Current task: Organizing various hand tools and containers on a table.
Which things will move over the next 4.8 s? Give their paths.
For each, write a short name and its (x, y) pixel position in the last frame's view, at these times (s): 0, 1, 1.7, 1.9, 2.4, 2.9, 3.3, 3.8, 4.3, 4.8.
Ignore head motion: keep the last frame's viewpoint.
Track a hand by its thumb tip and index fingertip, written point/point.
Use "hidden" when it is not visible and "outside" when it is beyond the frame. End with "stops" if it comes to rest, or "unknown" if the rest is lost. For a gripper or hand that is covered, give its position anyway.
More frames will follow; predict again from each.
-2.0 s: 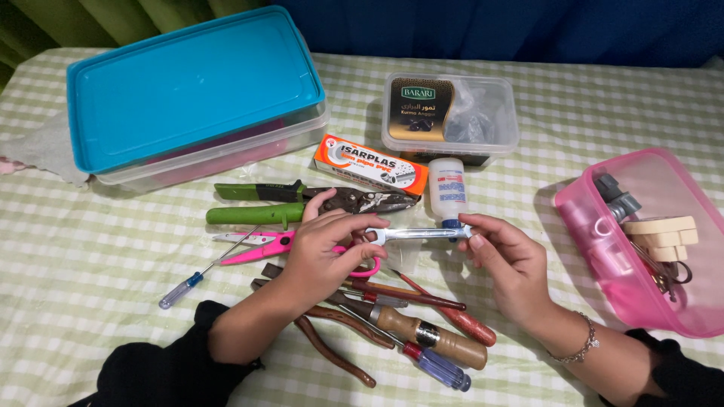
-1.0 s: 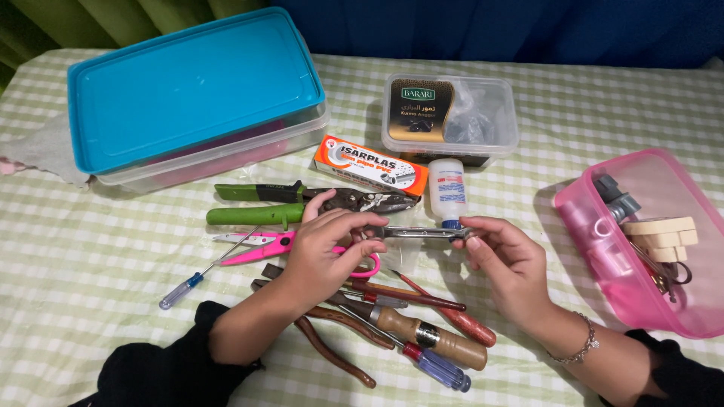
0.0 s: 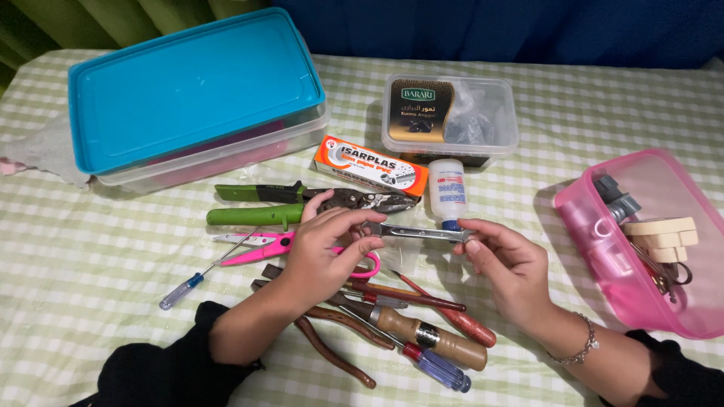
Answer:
left hand: (377, 242)/(379, 222) (378, 244)/(377, 225) (379, 247)/(378, 227) (380, 246)/(377, 227) (381, 246)/(378, 225) (379, 242)/(376, 225) (379, 243)/(378, 219) (373, 237)/(376, 234) (371, 236)/(382, 214) (374, 240)/(379, 204)

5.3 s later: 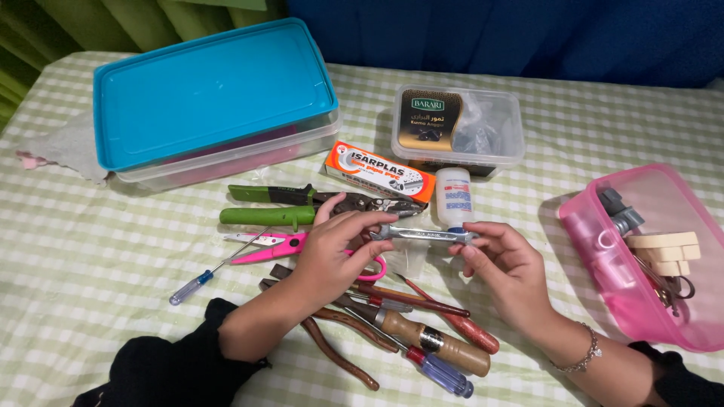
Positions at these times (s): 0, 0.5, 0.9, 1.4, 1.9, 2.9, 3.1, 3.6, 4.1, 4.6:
left hand: (389, 248)/(392, 219) (392, 250)/(392, 222) (391, 252)/(393, 227) (389, 249)/(391, 223) (388, 248)/(391, 220) (386, 248)/(384, 228) (388, 251)/(387, 232) stops

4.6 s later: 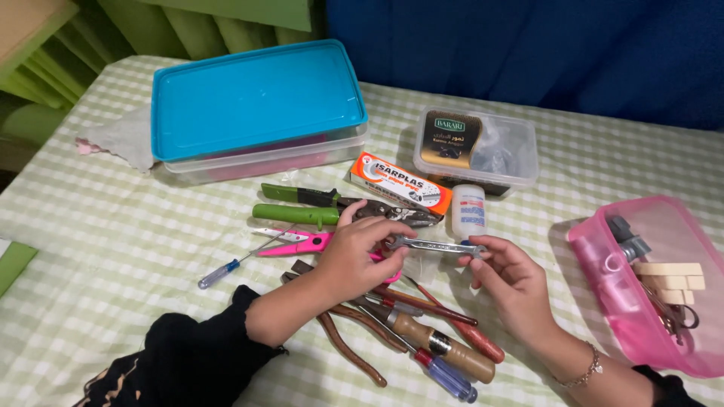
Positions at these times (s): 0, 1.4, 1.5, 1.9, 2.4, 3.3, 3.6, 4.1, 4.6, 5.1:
silver open-ended wrench: (437, 246) (435, 240) (435, 241) (637, 234) (719, 277) (669, 325) stops
left hand: (406, 254)/(409, 236) (399, 239)/(409, 212) (396, 238)/(402, 207) (401, 250)/(407, 231) (401, 241)/(410, 230) (401, 249)/(407, 241) (400, 251)/(407, 242) (399, 258)/(410, 246) (376, 215)/(377, 208) (359, 209)/(359, 160)
right hand: (477, 264)/(471, 240) (474, 267)/(479, 249) (472, 271)/(477, 249) (716, 249)/(714, 235) outside (663, 250)/(670, 224) (522, 275)/(528, 244) (455, 239)/(462, 202) (480, 240)/(469, 229) (467, 345)/(477, 333)

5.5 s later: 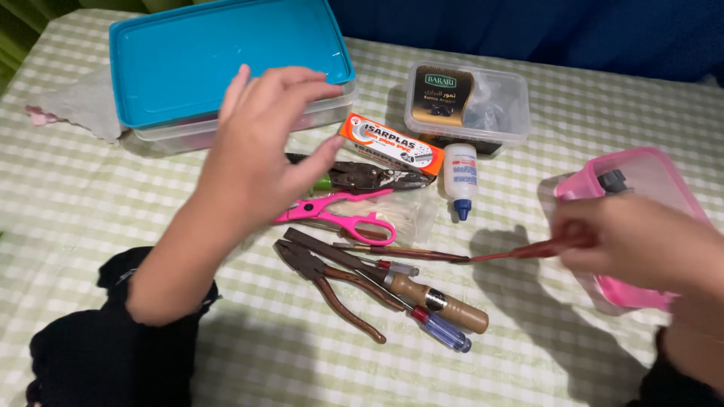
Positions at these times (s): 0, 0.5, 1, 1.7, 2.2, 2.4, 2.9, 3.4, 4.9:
red tester screwdriver: (541, 249) (479, 168) (420, 209) (418, 205) (425, 214) (425, 218) (420, 213) (418, 211) (414, 211)
left hand: (339, 146)/(335, 97) (440, 236)/(449, 209) (417, 221)/(420, 197) (393, 203)/(405, 191) (399, 211)/(412, 206) (403, 211)/(416, 207) (401, 211)/(413, 201) (406, 217)/(415, 197) (406, 212)/(410, 200)
right hand: (558, 260)/(562, 243) (497, 174)/(482, 168) (467, 212)/(454, 201) (460, 220)/(458, 203) (479, 213)/(462, 211) (485, 214)/(465, 223) (469, 226)/(470, 201) (463, 220)/(463, 204) (460, 221)/(455, 199)

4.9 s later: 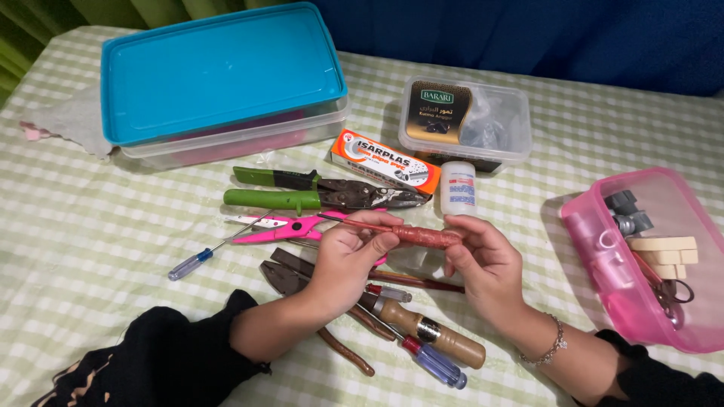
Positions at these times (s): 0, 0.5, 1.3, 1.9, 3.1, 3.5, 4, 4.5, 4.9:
red tester screwdriver: (405, 233) (405, 233) (400, 225) (399, 228) (402, 240) (406, 229) (410, 241) (426, 249) (425, 251)
left hand: (393, 236)/(398, 223) (395, 239)/(407, 222) (388, 230)/(402, 213) (378, 226)/(402, 206) (395, 240)/(400, 234) (397, 244)/(402, 217) (407, 251)/(418, 234) (415, 268)/(419, 247) (415, 269)/(425, 249)
right hand: (451, 247)/(446, 223) (455, 243)/(446, 230) (444, 249)/(450, 217) (445, 250)/(437, 243) (447, 271)/(446, 244) (445, 253)/(444, 235) (423, 274)/(435, 254) (421, 286)/(423, 261) (426, 285)/(425, 261)

